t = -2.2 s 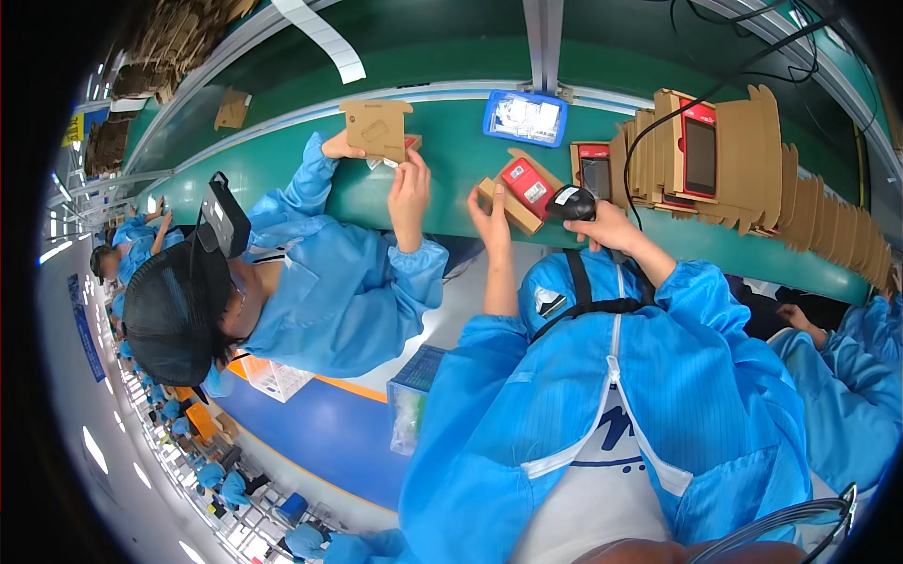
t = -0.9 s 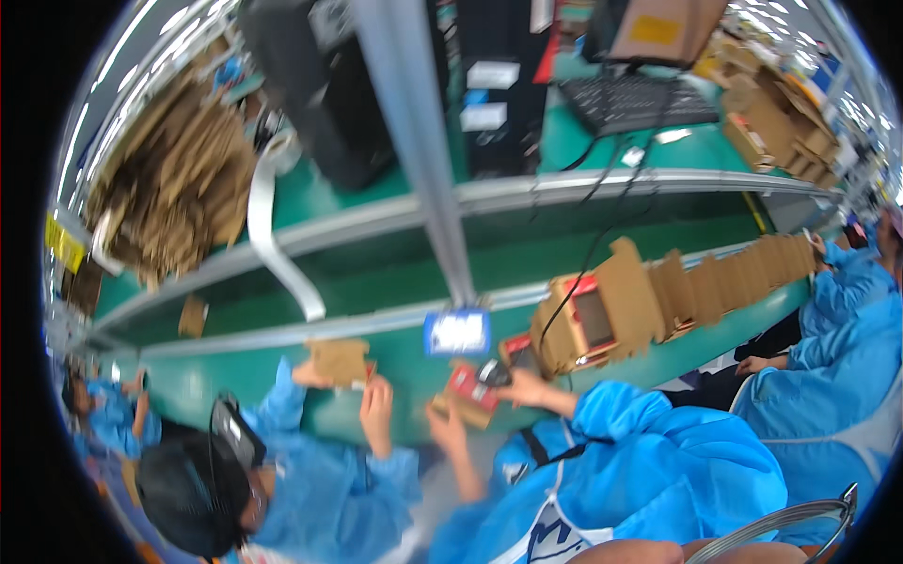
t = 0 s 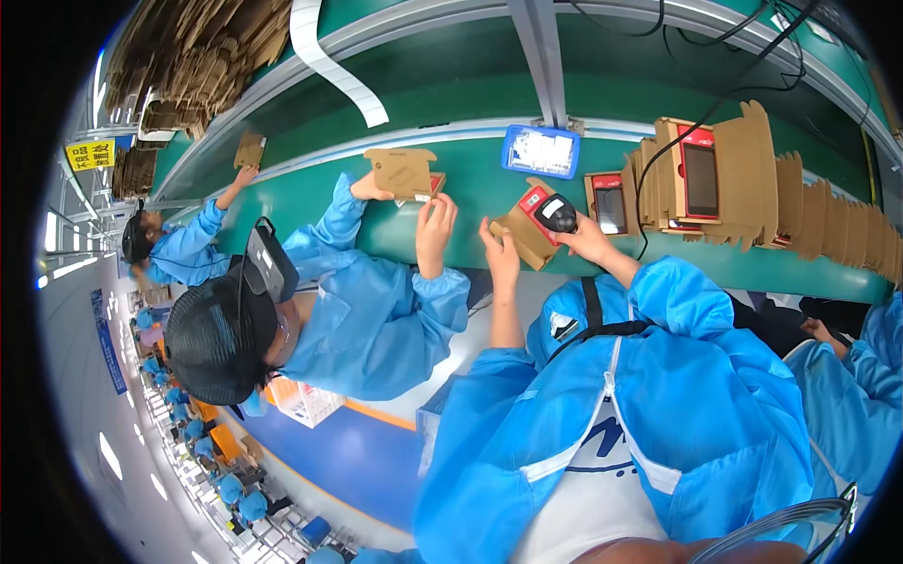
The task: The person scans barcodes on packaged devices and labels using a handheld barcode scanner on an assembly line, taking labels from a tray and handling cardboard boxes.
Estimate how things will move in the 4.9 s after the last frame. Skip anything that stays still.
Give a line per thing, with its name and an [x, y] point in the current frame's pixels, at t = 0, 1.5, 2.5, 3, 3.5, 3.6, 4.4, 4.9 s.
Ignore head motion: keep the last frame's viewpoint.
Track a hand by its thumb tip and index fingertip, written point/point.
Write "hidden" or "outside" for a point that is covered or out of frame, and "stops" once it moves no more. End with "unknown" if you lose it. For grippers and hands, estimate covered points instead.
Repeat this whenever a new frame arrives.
black handheld barcode scanner: [556, 214] [595, 239] [569, 189] [528, 153] [539, 153] [537, 155] [618, 216] [621, 226]
small bagged white barcode label: hidden hidden [514, 145] [474, 101] [478, 123] [477, 125] [529, 232] [539, 226]
left hand: [506, 230]/[483, 217] [538, 164]/[532, 152] [509, 140]/[507, 139] [464, 92]/[469, 83] [465, 115]/[470, 108] [466, 117]/[472, 109] [532, 234]/[528, 224] [566, 238]/[512, 223]
right hand: [553, 233]/[557, 216] [583, 270]/[582, 249] [559, 215]/[560, 211] [514, 192]/[521, 161] [526, 197]/[531, 160] [524, 198]/[531, 158] [596, 251]/[600, 227] [603, 260]/[606, 236]

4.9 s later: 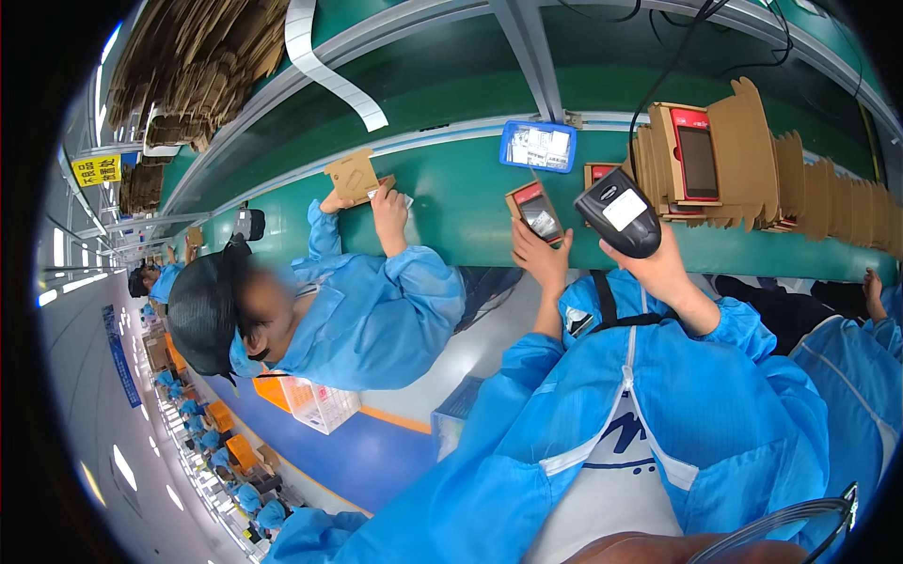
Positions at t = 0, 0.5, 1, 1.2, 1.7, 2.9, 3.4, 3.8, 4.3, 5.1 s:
black handheld barcode scanner: [619, 213] [633, 216] [668, 208] [671, 218] [658, 227] [606, 249] [598, 250] [610, 243] [613, 238] [614, 231]
cardboard box with red-packaged phone: [536, 214] [455, 198] [444, 191] stops
cardboard box with red-packaged phone: [600, 176] [600, 176] [600, 176] [606, 194] [579, 213] [531, 204] [548, 223] [560, 216] [581, 208] [559, 206]
left hand: [570, 233]/[515, 221] [480, 216]/[435, 207] [530, 242]/[511, 232] [593, 210]/[576, 197] [569, 234]/[553, 223] [519, 226]/[509, 208] [535, 246]/[520, 233] [548, 235]/[521, 212] [594, 228]/[576, 196] [580, 215]/[524, 212]
right hand: [602, 248]/[605, 225] [618, 249]/[620, 228] [641, 236]/[643, 225] [643, 246]/[646, 229] [647, 260]/[651, 230] [608, 284]/[601, 231] [603, 281]/[596, 242] [613, 275]/[612, 229] [612, 264]/[614, 228] [612, 258]/[615, 230]

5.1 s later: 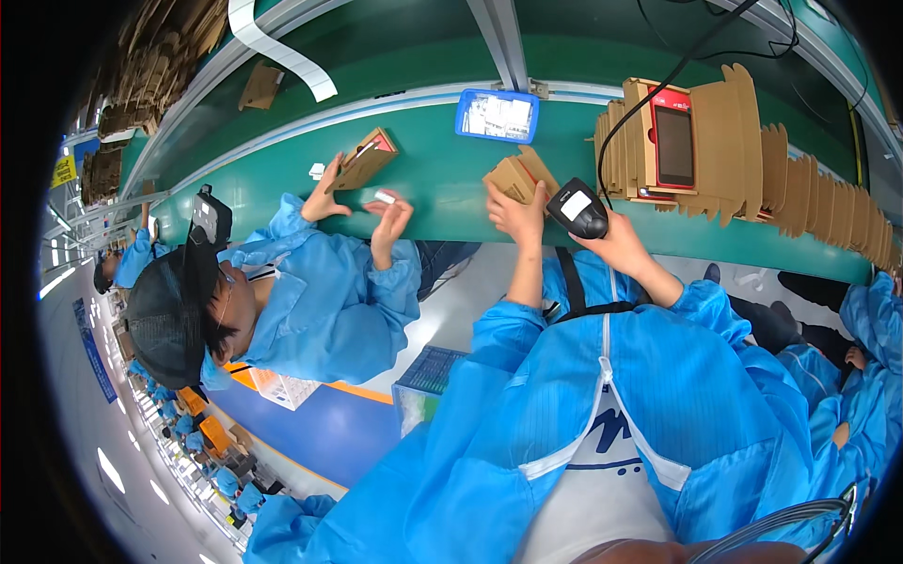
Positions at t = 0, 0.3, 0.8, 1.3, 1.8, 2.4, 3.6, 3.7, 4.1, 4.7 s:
black handheld barcode scanner: [577, 209] [561, 193] [562, 190] [532, 184] [533, 188] [566, 200] [547, 173] [546, 166] [547, 161] [573, 179]
small bagged white barcode label: hidden hidden hidden hidden hidden hidden [486, 133] [486, 122] [492, 109] [505, 176]
left hand: [541, 188]/[483, 183] [526, 201]/[490, 195] [529, 197]/[493, 184] [499, 213]/[466, 192] [499, 174]/[509, 167] [480, 122]/[467, 117] [470, 126]/[475, 109] [470, 117]/[474, 97] [477, 104]/[480, 84] [492, 166]/[497, 156]
right hand: [573, 237]/[578, 208] [560, 219]/[565, 209] [564, 211]/[563, 205] [527, 209]/[532, 187] [527, 220]/[531, 198] [558, 233]/[561, 217] [543, 209]/[543, 191] [537, 201]/[540, 186] [536, 207]/[538, 184] [562, 220]/[562, 185]

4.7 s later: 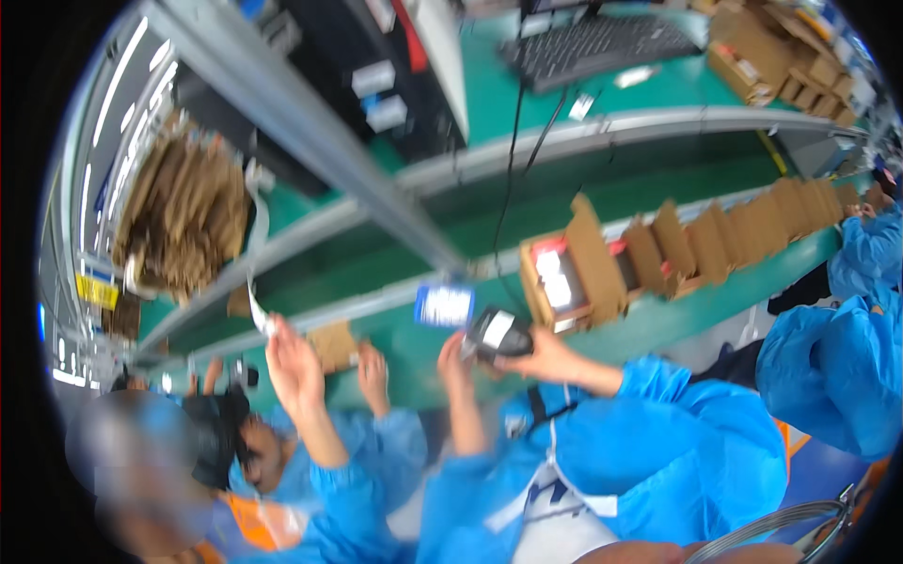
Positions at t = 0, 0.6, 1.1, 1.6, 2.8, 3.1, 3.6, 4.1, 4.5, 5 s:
black handheld barcode scanner: [499, 334] [540, 341] [532, 348] [535, 343] [814, 399] [822, 403] [823, 392] [490, 380] [504, 375] [507, 369]
cardboard box with red-packaged phone: [485, 351] [486, 347] [466, 363] [415, 363] stops
cardboard box with red-packaged phone: [556, 278] [556, 278] [556, 278] [556, 278] [556, 278] [545, 280] [452, 367] [420, 350] [426, 330] [445, 341]
small bagged white barcode label: [467, 345] [494, 349] hidden hidden hidden hidden hidden hidden hidden hidden
left hand: [455, 340]/[458, 331] [498, 357]/[467, 347] [490, 374]/[448, 363] [442, 376]/[397, 369] [541, 289]/[518, 287] [538, 283]/[518, 277] [444, 373]/[440, 362] [414, 359]/[415, 347] [416, 340]/[418, 330] [433, 351]/[425, 337]
right hand: [497, 366]/[496, 341] [536, 370]/[536, 361] [530, 379]/[530, 357] [531, 373]/[531, 360] [838, 438]/[845, 396] [842, 456]/[854, 416] [803, 407]/[801, 369] [503, 411]/[488, 379] [508, 403]/[501, 372] [511, 401]/[499, 361]

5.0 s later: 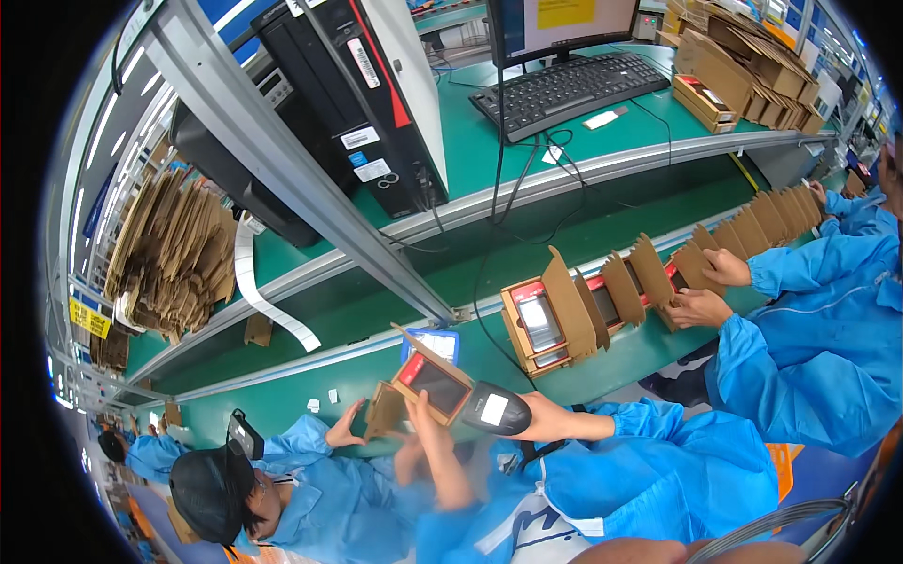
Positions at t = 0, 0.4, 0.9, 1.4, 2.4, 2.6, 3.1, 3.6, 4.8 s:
black handheld barcode scanner: [495, 409] [499, 394] [514, 387] [512, 383] [509, 391] [509, 391] [503, 385] [479, 390] [499, 399]
cardboard box with red-packaged phone: [433, 385] [469, 402] [477, 386] [473, 394] [470, 393] [471, 393] [470, 391] [471, 400] [465, 381]
left hand: [423, 395]/[414, 381] [468, 411]/[438, 403] [499, 386]/[457, 375] [491, 389]/[452, 381] [471, 393]/[447, 392] [474, 393]/[446, 392] [478, 393]/[447, 394] [458, 416]/[437, 404] [436, 363]/[429, 359]
right hand: [501, 439]/[487, 401] [506, 420]/[503, 392] [516, 411]/[517, 393] [513, 402]/[519, 401] [513, 408]/[515, 405] [514, 409]/[515, 406] [505, 404]/[506, 395] [479, 407]/[482, 375] [501, 422]/[501, 411]

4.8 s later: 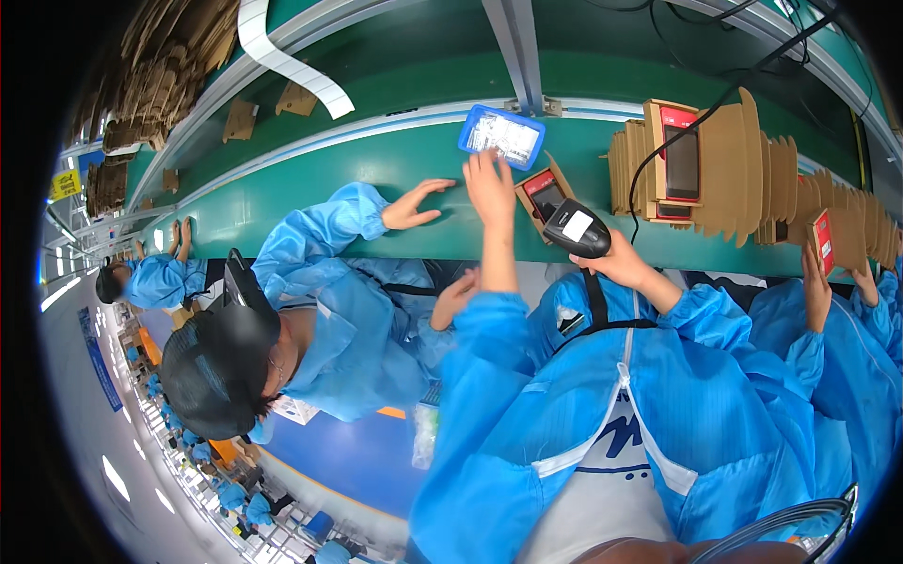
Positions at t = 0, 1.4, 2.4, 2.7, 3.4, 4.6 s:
black handheld barcode scanner: [577, 228] [539, 208] [593, 224] [637, 247] [854, 390] [572, 243]
cardboard box with red-packaged phone: [677, 154] [677, 154] [677, 154] [677, 154] [677, 154] [482, 188]
small bagged white barcode label: hidden [486, 167] [560, 207] [583, 221] hidden hidden
left hand: [505, 157]/[495, 150] [472, 172]/[483, 153] [543, 211]/[530, 189] [488, 243]/[471, 227] [619, 166]/[602, 155] [466, 196]/[470, 187]
right hand: [572, 258]/[573, 244] [534, 248]/[534, 228] [592, 262]/[592, 240] [626, 290]/[625, 248] [858, 445]/[876, 415] [570, 280]/[566, 242]

